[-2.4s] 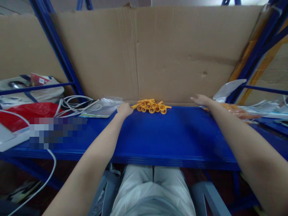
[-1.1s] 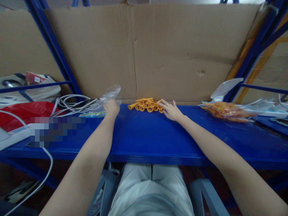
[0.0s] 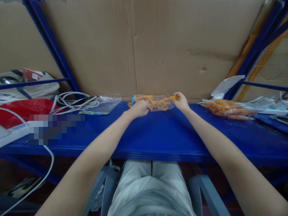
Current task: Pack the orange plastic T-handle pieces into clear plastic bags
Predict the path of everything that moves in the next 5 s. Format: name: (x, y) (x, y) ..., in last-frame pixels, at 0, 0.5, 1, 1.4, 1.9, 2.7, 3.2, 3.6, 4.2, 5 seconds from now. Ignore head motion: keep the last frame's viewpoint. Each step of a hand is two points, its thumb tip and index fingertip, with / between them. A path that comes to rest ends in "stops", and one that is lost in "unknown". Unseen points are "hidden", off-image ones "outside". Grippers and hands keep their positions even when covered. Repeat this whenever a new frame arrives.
clear plastic bag with colorful header: (152, 103) (151, 106) (147, 107) (146, 107) (145, 107) (134, 110) (133, 110) (133, 110) (138, 112) (143, 112)
orange T-handle piece: (171, 98) (179, 88) (173, 106) (172, 107) (170, 106) (164, 109) (164, 110) (164, 110) (165, 110) (158, 111)
left hand: (145, 110)/(152, 113) (142, 115)/(144, 119) (140, 116)/(142, 118) (139, 116)/(140, 117) (138, 115)/(140, 117) (152, 113)/(156, 112) (153, 114)/(154, 114) (153, 116)/(153, 118) (158, 113)/(161, 112) (132, 103)/(126, 103)
right hand: (174, 100)/(172, 95) (187, 83)/(188, 86) (174, 99)/(176, 98) (173, 101)/(176, 101) (175, 102)/(174, 101) (168, 106)/(166, 104) (169, 107)/(165, 105) (168, 107)/(165, 106) (163, 108)/(163, 107) (161, 114)/(162, 114)

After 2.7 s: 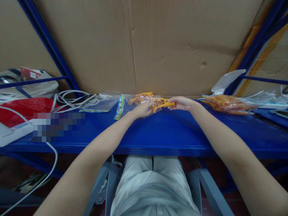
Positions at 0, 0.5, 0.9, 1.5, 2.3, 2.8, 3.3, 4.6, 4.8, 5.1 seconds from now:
clear plastic bag with colorful header: (134, 107) (132, 107) (133, 107) (137, 109) (143, 109) (147, 102) (156, 104) (156, 109) (155, 107) (155, 107)
orange T-handle piece: (164, 106) (164, 106) (164, 107) (165, 106) (158, 107) (161, 103) (156, 109) (149, 112) (147, 113) (145, 112)
left hand: (151, 110)/(156, 108) (153, 111)/(153, 110) (153, 112)/(153, 115) (158, 110)/(160, 109) (132, 100)/(126, 101) (136, 98)/(136, 97) (144, 100)/(144, 97) (145, 102)/(146, 102) (144, 102)/(146, 102) (142, 103)/(144, 102)
right hand: (168, 102)/(166, 101) (168, 103)/(165, 102) (168, 103)/(165, 102) (163, 105)/(163, 104) (161, 111)/(162, 111) (166, 104)/(168, 106) (162, 109)/(158, 108) (154, 117)/(152, 113) (155, 116)/(151, 114) (156, 115)/(152, 112)

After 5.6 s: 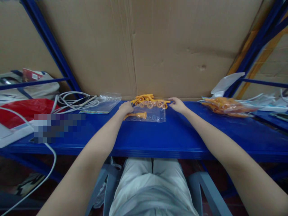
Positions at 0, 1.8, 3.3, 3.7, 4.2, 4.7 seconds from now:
clear plastic bag with colorful header: (147, 113) (153, 114) (156, 115) stops
orange T-handle piece: (164, 104) (174, 108) (156, 110) (153, 111) (152, 112) (150, 111)
left hand: (133, 111)/(132, 107) (138, 109)/(137, 110) (148, 111)/(148, 113) (146, 110)/(148, 112) (147, 105)/(149, 109) (148, 112)/(149, 113)
right hand: (169, 105)/(166, 100) (177, 107)/(176, 106) (163, 108)/(165, 108) (161, 117)/(159, 116) (158, 117)/(158, 118) (159, 115)/(158, 115)

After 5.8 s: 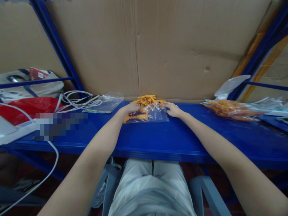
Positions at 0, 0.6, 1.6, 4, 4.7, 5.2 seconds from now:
clear plastic bag with colorful header: (148, 113) (148, 114) (148, 114) hidden (156, 117) (153, 116)
orange T-handle piece: (141, 110) (151, 114) stops
orange T-handle piece: (164, 104) (167, 105) (181, 113) (168, 112) (167, 112) (161, 110)

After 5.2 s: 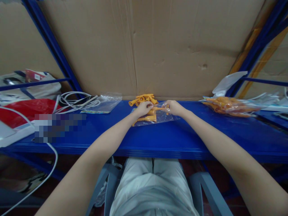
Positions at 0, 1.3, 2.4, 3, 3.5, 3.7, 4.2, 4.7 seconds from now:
orange T-handle piece: (160, 109) (151, 109) stops
left hand: (152, 106)/(153, 107) (147, 104)/(145, 106) (150, 112)/(148, 114) (149, 116)/(147, 117) (148, 115)/(146, 115) (148, 115)/(147, 116) (149, 114)/(147, 116) (150, 114)/(149, 117)
right hand: (163, 109)/(161, 109) (160, 109)/(162, 107) (156, 120)/(153, 118) (156, 120)/(151, 117) (159, 114)/(159, 110) (158, 114)/(159, 110) (165, 99)/(163, 99) (154, 102)/(153, 105)

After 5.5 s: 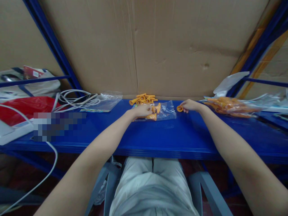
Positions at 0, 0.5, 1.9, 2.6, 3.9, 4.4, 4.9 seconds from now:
orange T-handle piece: (182, 108) (187, 108) (151, 108) (149, 109) (154, 109) stops
orange T-handle piece: (151, 100) (151, 100) (151, 100) (151, 100) (151, 99) (161, 101) (177, 104)
left hand: (151, 112)/(148, 114) (150, 108)/(148, 111) (142, 105)/(136, 112) (143, 103)/(136, 113) (146, 105)/(142, 109) stops
right hand: (183, 108)/(178, 109) (187, 109)/(186, 107) (159, 115)/(162, 116) (160, 112)/(157, 110) (154, 103)/(148, 104) (165, 104)/(160, 104) (181, 107)/(175, 106)

